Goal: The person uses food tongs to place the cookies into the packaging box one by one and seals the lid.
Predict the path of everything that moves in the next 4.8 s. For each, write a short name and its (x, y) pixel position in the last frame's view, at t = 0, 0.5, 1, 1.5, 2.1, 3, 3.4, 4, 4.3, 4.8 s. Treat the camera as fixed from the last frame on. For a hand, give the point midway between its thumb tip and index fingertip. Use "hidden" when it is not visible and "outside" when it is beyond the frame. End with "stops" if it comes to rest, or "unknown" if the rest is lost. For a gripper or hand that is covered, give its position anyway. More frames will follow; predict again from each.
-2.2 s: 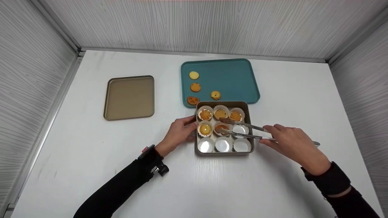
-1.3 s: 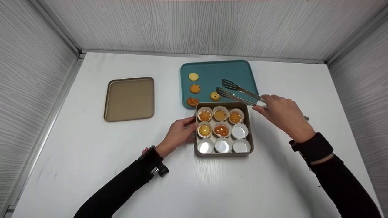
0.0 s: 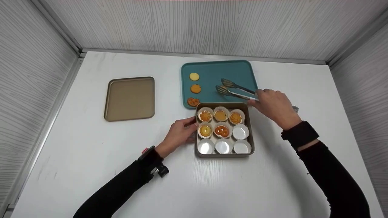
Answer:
metal food tongs: (256, 97) (257, 99) (257, 101) (264, 103) (274, 116) (287, 133) (288, 137) (287, 138) (281, 134) (258, 103)
golden swirl ring cookie: (224, 88) (225, 88) (226, 88) (233, 85) (238, 95) (238, 121) (240, 128) (239, 133) stops
right hand: (251, 99) (253, 101) (251, 101) (258, 103) (268, 117) (278, 132) (278, 135) (279, 138) (274, 133) (254, 103)

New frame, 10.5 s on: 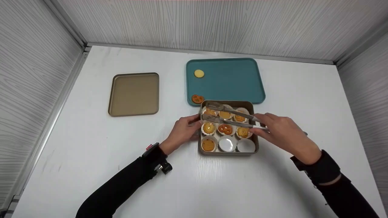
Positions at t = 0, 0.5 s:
metal food tongs: (254, 123) (248, 92)
right hand: (250, 123) (244, 94)

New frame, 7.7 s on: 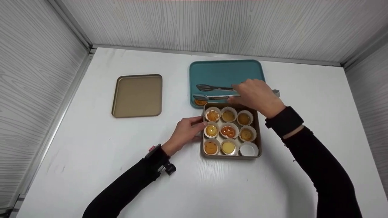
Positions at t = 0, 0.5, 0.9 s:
metal food tongs: (236, 93) (243, 90) (248, 92)
brown pretzel-shaped cookie: (201, 102) (208, 94) (214, 91)
right hand: (229, 96) (238, 92) (243, 91)

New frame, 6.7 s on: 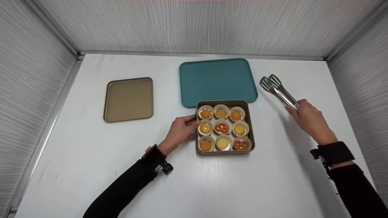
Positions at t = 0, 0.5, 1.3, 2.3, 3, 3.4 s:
left hand: (197, 116) (197, 116) (197, 116) (118, 90) (103, 103) unknown
right hand: (289, 105) (288, 109) (287, 112) (274, 103) (271, 106) (270, 107)

